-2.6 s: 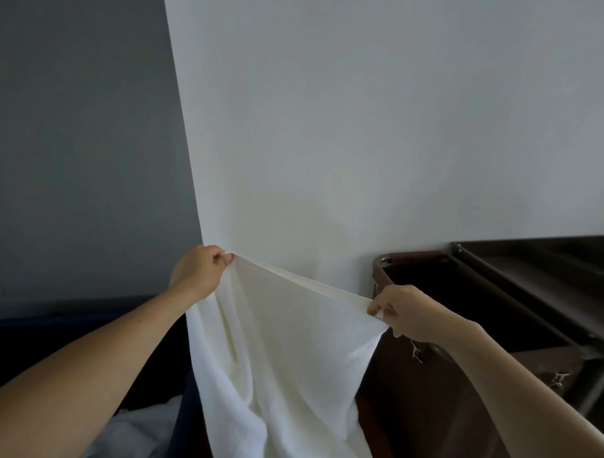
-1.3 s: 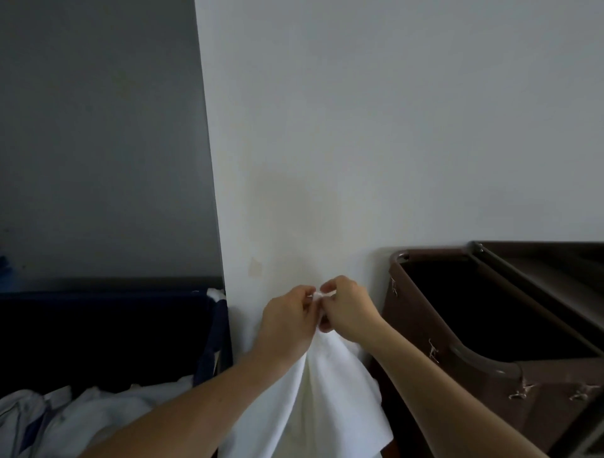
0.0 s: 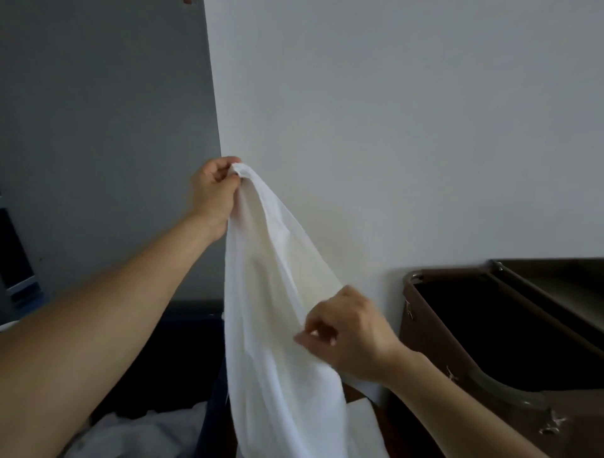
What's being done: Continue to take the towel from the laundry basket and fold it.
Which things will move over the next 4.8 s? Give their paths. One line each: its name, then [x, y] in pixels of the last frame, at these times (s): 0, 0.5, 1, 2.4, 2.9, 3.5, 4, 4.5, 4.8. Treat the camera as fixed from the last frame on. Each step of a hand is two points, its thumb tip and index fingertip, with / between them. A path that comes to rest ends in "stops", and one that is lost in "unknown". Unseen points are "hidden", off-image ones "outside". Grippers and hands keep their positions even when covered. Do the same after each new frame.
white towel: [281, 326] [291, 346] [280, 368] [275, 346] [303, 262] [293, 261] [298, 282] [298, 256] [301, 278]
left hand: [238, 177]/[242, 164] [251, 198]/[259, 182] [247, 233]/[257, 218] [197, 215]/[202, 204] [168, 134]/[175, 126] [136, 126]/[147, 113] [203, 179]/[204, 169] [176, 107]/[175, 118] [189, 153]/[192, 157]
right hand: [299, 330]/[306, 323] [337, 378]/[342, 352] [346, 390]/[345, 393] [359, 335]/[371, 338] [391, 114]/[422, 107] [386, 103]/[401, 79] [406, 155]/[406, 168] [407, 122]/[415, 118] [400, 153]/[411, 156]

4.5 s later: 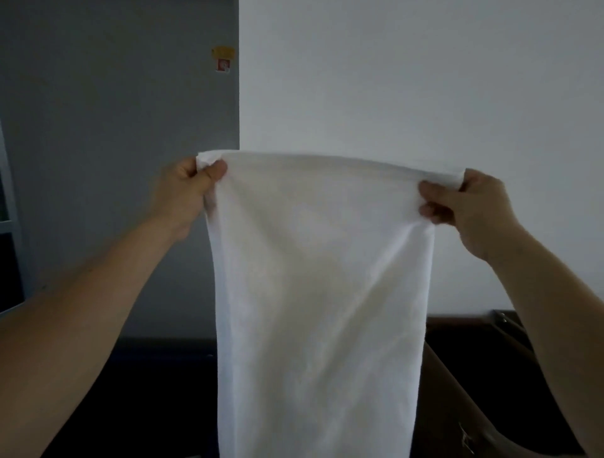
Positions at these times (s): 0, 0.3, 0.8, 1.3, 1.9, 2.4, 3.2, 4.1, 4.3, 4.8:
white towel: [321, 302] [322, 323] [332, 321] [339, 297] [330, 335] [335, 282] outside outside outside outside
left hand: [221, 164]/[219, 174] [226, 203]/[227, 205] [241, 186]/[241, 190] [232, 184]/[229, 196] [238, 206]/[237, 212] [236, 174]/[235, 179] outside outside outside outside
right hand: [420, 188]/[428, 186] [414, 213]/[423, 216] [409, 202]/[424, 205] [415, 188]/[437, 190] [407, 207]/[424, 210] [419, 192]/[439, 194] outside outside outside outside

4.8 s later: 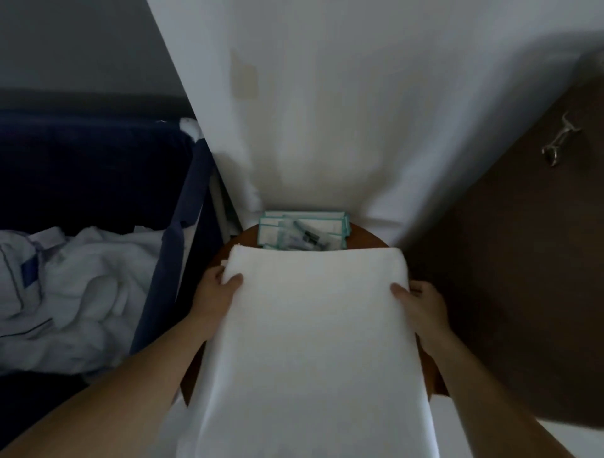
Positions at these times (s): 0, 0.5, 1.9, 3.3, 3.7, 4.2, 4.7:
white towel: [316, 345] [311, 370] [313, 373] [314, 375] [315, 375] [318, 377] [319, 309]
left hand: [239, 276]/[227, 268] [221, 410]/[205, 403] [228, 423]/[216, 416] [227, 448]/[222, 426] [210, 431]/[206, 418] [217, 443]/[206, 427] [291, 404]/[276, 355]
right hand: [392, 287]/[402, 285] [411, 434]/[419, 446] [394, 400]/[405, 402] [406, 416]/[425, 410] [408, 410]/[427, 407] [411, 412]/[426, 414] [334, 395]/[347, 349]

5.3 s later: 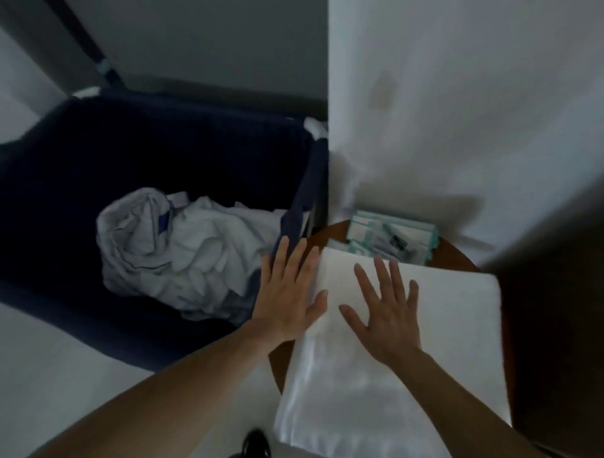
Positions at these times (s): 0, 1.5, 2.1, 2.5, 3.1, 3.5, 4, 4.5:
white towel: [215, 253] [203, 223] [122, 142] [77, 122] outside [558, 226] outside [535, 313]
left hand: [325, 290]/[312, 248] [189, 237]/[183, 206] [196, 166]/[181, 120] [163, 33]/outside unknown
right hand: [345, 303]/[362, 264] [214, 236]/[222, 234] [111, 100]/[131, 62] [106, 204]/[195, 93] outside outside outside outside

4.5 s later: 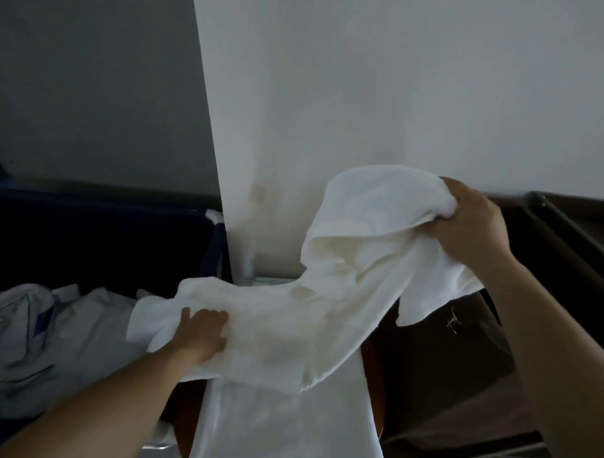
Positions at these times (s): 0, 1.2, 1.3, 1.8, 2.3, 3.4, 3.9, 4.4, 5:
white towel: [326, 297] [322, 349] [326, 345] [290, 392] [295, 361] [291, 302] [273, 334] [275, 337] [269, 288]
left hand: [228, 338]/[227, 311] [343, 360]/[335, 303] [337, 321]/[335, 303] [293, 258]/[288, 296] [295, 270]/[309, 234] [102, 62]/[124, 89] [284, 200]/[270, 208] [308, 238]/[309, 168] [252, 73]/[267, 84]
right hand: [426, 219]/[432, 181] [340, 243]/[346, 252] [345, 232]/[348, 233] [282, 317]/[283, 284] [316, 204]/[320, 241] [346, 270]/[353, 285] [317, 275]/[325, 263] [343, 185]/[348, 202] [350, 249]/[360, 258]

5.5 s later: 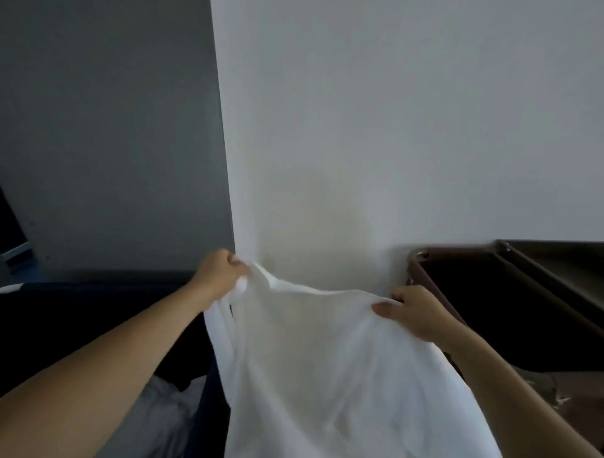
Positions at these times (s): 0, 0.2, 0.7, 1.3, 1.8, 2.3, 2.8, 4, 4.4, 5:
white towel: [330, 378] [332, 396] [320, 380] [333, 401] [324, 417] [312, 404] [300, 394] [297, 325] [309, 348] [279, 366]
left hand: [248, 262]/[239, 264] [334, 331]/[330, 285] [288, 263]/[288, 268] [317, 291]/[311, 304] [300, 301]/[279, 306] [310, 277]/[307, 296] [291, 293]/[302, 294] [273, 145]/[281, 143] [287, 218]/[296, 226] [263, 236]/[265, 242]
right hand: [371, 307]/[393, 318] [332, 315]/[345, 320] [378, 343]/[387, 362] [376, 334]/[374, 342] [397, 354]/[395, 337] [348, 333]/[341, 332] [290, 297]/[304, 298] [290, 293]/[300, 270] [323, 308]/[333, 306] [288, 286]/[292, 288]

